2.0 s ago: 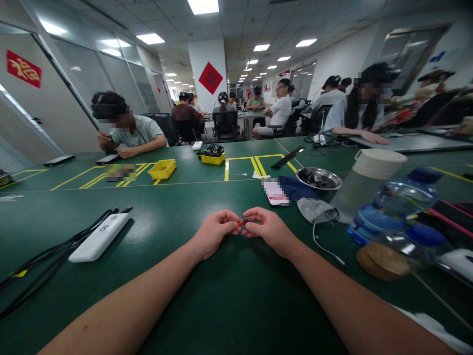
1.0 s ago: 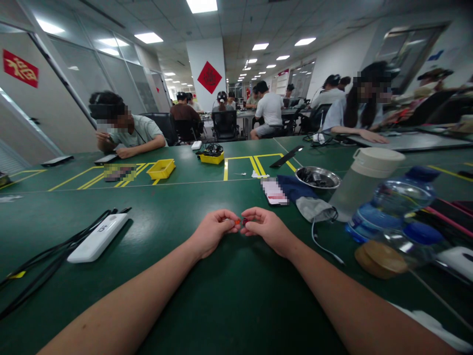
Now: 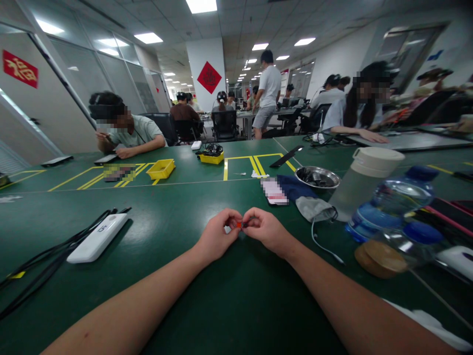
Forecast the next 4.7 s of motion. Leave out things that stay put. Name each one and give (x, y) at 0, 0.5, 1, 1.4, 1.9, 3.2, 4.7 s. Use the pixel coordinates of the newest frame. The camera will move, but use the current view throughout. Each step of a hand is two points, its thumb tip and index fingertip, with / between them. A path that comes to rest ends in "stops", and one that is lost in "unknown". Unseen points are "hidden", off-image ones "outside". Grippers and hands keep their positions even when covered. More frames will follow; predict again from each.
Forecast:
left hand: (240, 230)/(243, 221) (239, 229)/(242, 221) (236, 220)/(237, 217) (236, 222)/(237, 216) (237, 222)/(238, 219) (240, 224)/(240, 222) (240, 224)/(243, 221)

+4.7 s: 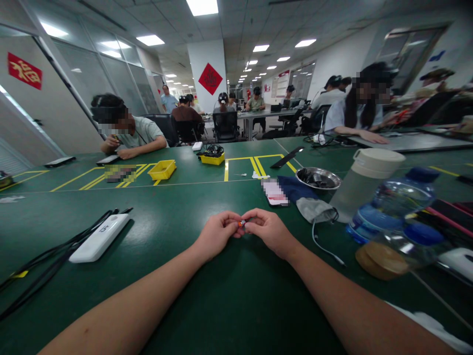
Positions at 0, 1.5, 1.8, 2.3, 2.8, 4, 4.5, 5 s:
small orange plastic part: (239, 224) hidden hidden hidden hidden hidden hidden (247, 217)
small black and silver metal part: (243, 224) hidden (141, 221) (201, 222) (247, 233) (233, 224) (236, 223) (236, 220)
right hand: (247, 226)/(242, 219) (247, 222)/(241, 219) (246, 221)/(242, 221) (246, 220)/(241, 224) (253, 218)/(246, 215) (248, 229)/(245, 229) (249, 219)/(246, 217) (251, 218)/(247, 214)

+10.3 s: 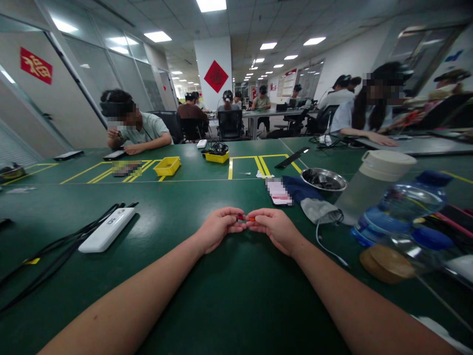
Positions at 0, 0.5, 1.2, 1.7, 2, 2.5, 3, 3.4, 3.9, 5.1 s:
left hand: (240, 221)/(245, 213) (244, 222)/(245, 214) (240, 221)/(243, 213) (243, 222)/(246, 216) (236, 210)/(242, 212) (244, 224)/(247, 215) (242, 225)/(248, 214) (241, 221)/(244, 214) stops

